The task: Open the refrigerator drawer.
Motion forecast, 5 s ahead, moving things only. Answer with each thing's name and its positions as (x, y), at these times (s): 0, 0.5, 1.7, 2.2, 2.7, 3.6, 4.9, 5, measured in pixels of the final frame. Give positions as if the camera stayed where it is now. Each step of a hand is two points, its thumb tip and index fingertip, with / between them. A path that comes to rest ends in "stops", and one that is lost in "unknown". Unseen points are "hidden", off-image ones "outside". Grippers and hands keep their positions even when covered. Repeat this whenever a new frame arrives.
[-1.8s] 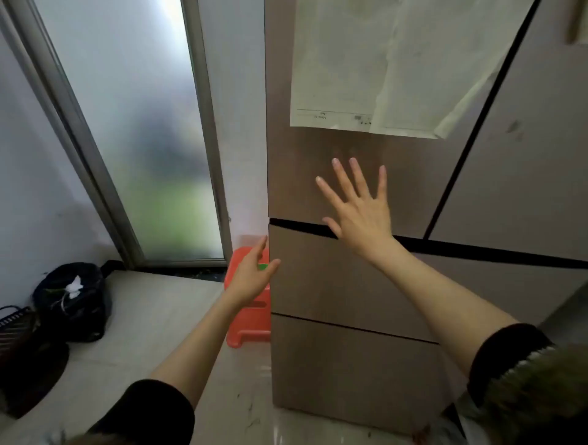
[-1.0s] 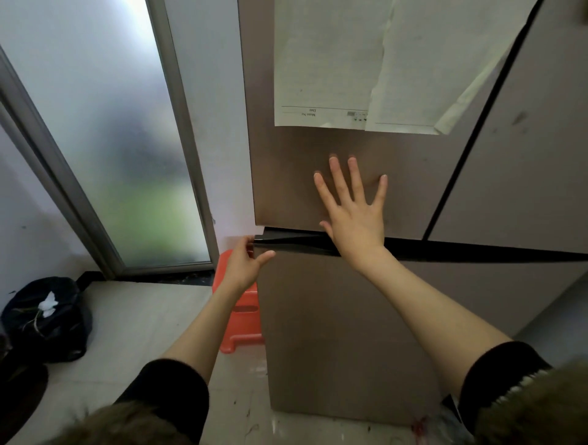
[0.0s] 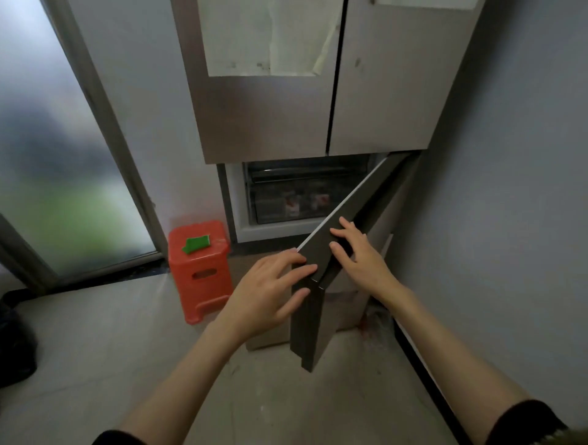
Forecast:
brown refrigerator compartment door: (354, 248) (433, 276) (539, 266) (464, 263) stops
clear plastic refrigerator drawer: (299, 200) (299, 200) (299, 200) (299, 200) (299, 200) (309, 201) (322, 215) (323, 215)
left hand: (307, 290)/(315, 264) (451, 328)/(454, 283) (492, 272)/(490, 239) (330, 223)/(322, 197) (295, 213)/(288, 200) (264, 187)/(280, 184) (272, 219)/(288, 227) (273, 220)/(292, 227)
right hand: (330, 242)/(328, 227) (466, 278)/(452, 265) (532, 255)/(539, 227) (352, 223)/(358, 189) (327, 208)/(330, 195) (345, 181)/(331, 184) (360, 211)/(354, 212) (361, 211)/(356, 213)

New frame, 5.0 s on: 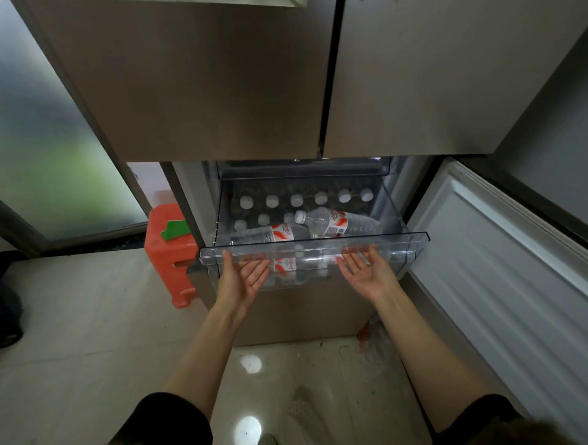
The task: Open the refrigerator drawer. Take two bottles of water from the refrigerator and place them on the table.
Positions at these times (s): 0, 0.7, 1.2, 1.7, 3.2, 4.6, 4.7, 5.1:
water bottle with red and white label: (268, 236) (268, 236) (276, 233) (277, 236) outside hidden hidden hidden
water bottle with red and white label: (338, 223) (338, 223) (333, 217) (333, 217) (112, 354) hidden hidden hidden
left hand: (228, 249)/(259, 258) (271, 213)/(283, 217) (287, 235)/(289, 220) (287, 245)/(285, 227) (4, 377)/outside unknown
right hand: (366, 243)/(358, 248) (342, 212)/(336, 216) (330, 229)/(324, 208) (329, 235)/(327, 213) (114, 323)/(123, 266) unknown

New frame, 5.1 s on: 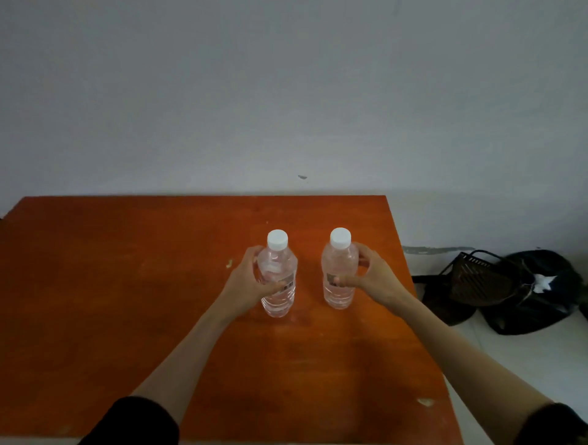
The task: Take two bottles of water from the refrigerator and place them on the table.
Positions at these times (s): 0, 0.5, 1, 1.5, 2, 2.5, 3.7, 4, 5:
water bottle with red and white label: (277, 275) (276, 209) (273, 209) (282, 230) hidden hidden hidden hidden hidden
water bottle with red and white label: (340, 270) (302, 205) (299, 207) (310, 228) hidden hidden hidden hidden hidden
left hand: (293, 283)/(270, 245) (283, 228)/(277, 197) (283, 229)/(274, 202) (387, 307)/(391, 261) unknown
right hand: (330, 279)/(342, 245) (307, 229)/(312, 202) (302, 228)/(319, 204) (410, 326)/(447, 283) unknown

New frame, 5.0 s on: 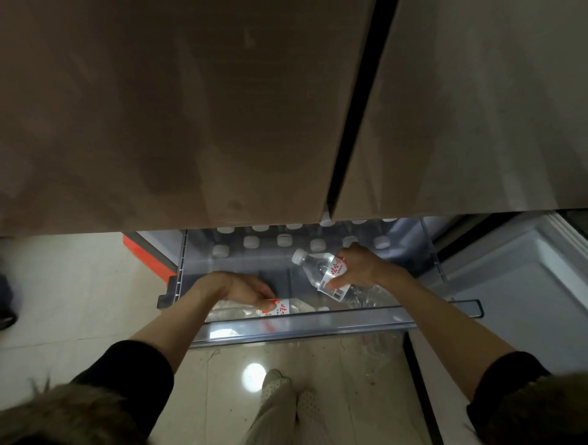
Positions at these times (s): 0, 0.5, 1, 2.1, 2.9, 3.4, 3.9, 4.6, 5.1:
water bottle with red and white label: (266, 310) (266, 307) (271, 308) (274, 302) (236, 292) (196, 402) hidden hidden hidden
water bottle with red and white label: (337, 278) (337, 280) (342, 274) (346, 272) (349, 260) (334, 274) outside hidden hidden
left hand: (277, 305)/(275, 301) (276, 303)/(273, 299) (310, 303)/(313, 304) (305, 311)/(308, 289) (249, 299)/(244, 248) (235, 335)/(197, 257) unknown
right hand: (325, 287)/(335, 266) (324, 288)/(332, 263) (330, 281)/(340, 260) (335, 285)/(346, 259) (340, 292)/(348, 251) (331, 333)/(339, 270) outside unknown

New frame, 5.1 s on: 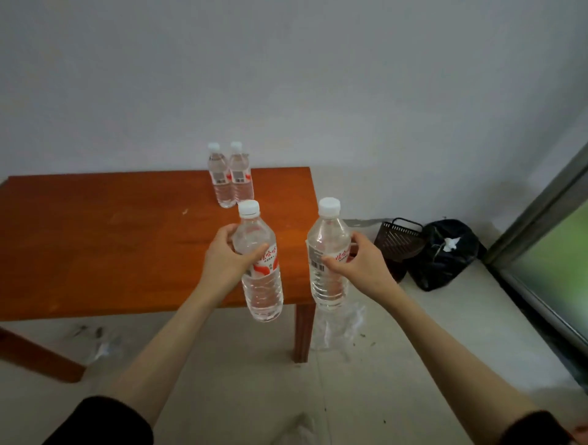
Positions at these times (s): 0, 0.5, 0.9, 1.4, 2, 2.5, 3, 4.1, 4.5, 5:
water bottle with red and white label: (258, 262) (261, 189) (265, 156) (269, 154) (269, 155) (272, 146) hidden hidden hidden hidden
water bottle with red and white label: (329, 256) (308, 211) (300, 187) (296, 194) (293, 183) (290, 182) (290, 182) hidden hidden hidden
left hand: (269, 242)/(242, 221) (271, 183)/(244, 174) (276, 159)/(255, 150) (278, 162)/(262, 153) (279, 165)/(267, 153) (343, 155)/(342, 120) (537, 251)/(577, 196) unknown
right hand: (320, 258)/(334, 235) (295, 192)/(310, 180) (286, 164)/(303, 158) (282, 173)/(298, 166) (285, 167)/(299, 161) (362, 168)/(384, 130) outside unknown

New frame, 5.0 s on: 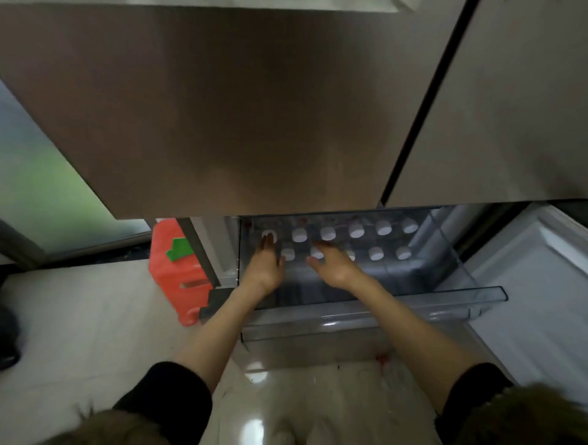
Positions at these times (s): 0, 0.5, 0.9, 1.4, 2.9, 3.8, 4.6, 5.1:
water bottle with red and white label: (269, 230) (268, 230) (269, 233) (272, 237) (288, 264) (285, 266) outside hidden
water bottle with red and white label: (300, 228) (299, 228) (300, 231) (311, 239) (324, 261) (327, 267) (364, 381) hidden
left hand: (280, 255)/(270, 232) (276, 234)/(277, 230) (279, 232)/(278, 234) (286, 242)/(260, 248) (307, 259)/(280, 222) (299, 276)/(275, 239) outside/(166, 363) unknown
right hand: (306, 256)/(306, 245) (304, 231)/(307, 235) (298, 234)/(297, 236) (306, 249)/(310, 252) (321, 264)/(327, 232) (317, 286)/(329, 243) (348, 401)/(337, 298) unknown

